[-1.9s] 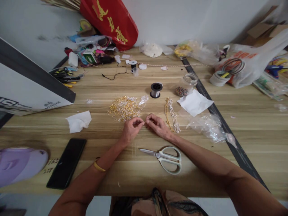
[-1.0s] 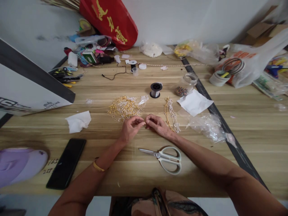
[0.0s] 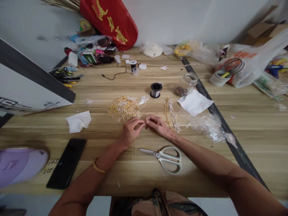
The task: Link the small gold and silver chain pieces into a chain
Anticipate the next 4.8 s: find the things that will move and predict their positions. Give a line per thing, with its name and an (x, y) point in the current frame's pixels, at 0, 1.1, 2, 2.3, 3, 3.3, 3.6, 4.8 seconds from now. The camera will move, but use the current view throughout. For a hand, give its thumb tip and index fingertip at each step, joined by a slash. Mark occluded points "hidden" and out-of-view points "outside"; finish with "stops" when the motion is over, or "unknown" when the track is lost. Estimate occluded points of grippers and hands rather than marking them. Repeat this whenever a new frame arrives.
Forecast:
left hand: (144, 124)/(145, 124) (143, 122)/(143, 125) (142, 121)/(143, 122) (142, 120)/(141, 121) (142, 120)/(140, 122) (142, 120)/(139, 122) (142, 120)/(139, 122) (142, 122)/(142, 124)

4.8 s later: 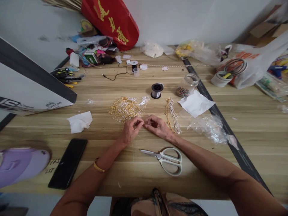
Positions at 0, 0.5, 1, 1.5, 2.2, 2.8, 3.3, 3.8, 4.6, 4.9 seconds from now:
left hand: (143, 123)/(143, 125) (143, 122)/(143, 123) (142, 122)/(142, 124) (143, 123)/(143, 125) (145, 124)/(145, 126) (146, 126)/(145, 124) (147, 127)/(145, 127) stops

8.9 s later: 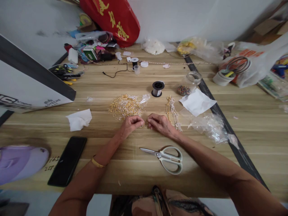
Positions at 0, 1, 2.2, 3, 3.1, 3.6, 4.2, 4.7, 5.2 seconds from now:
left hand: (145, 123)/(143, 124) (142, 130)/(146, 131) (145, 124)/(144, 124) (144, 123)/(143, 124) (144, 123)/(143, 124) (145, 122)/(144, 123) (146, 123)/(146, 124) (147, 127)/(145, 125) (145, 128)/(144, 124)
right hand: (149, 120)/(148, 124) (146, 122)/(149, 128) (153, 116)/(153, 122) (151, 118)/(152, 123) (151, 117)/(152, 123) (148, 121)/(146, 120) (145, 126)/(146, 127) (146, 122)/(147, 124) (144, 122)/(145, 124)

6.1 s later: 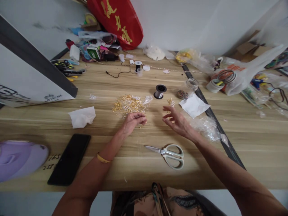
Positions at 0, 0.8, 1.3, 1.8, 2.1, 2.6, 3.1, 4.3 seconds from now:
white-handled scissors: (166, 153) (167, 153) (162, 135) (158, 132) (156, 132) (156, 129) stops
left hand: (147, 119)/(145, 117) (144, 116)/(143, 114) (144, 114)/(142, 112) (145, 114)/(142, 112) (146, 115)/(144, 113) (146, 115)/(145, 115) (146, 116)/(145, 115) (147, 118)/(146, 117)
right hand: (164, 120)/(163, 109) (176, 160)/(164, 150) (168, 143)/(157, 133) (163, 134)/(154, 132) (160, 133)/(152, 131) (159, 129)/(152, 129) (157, 127)/(152, 130) (156, 133)/(153, 124)

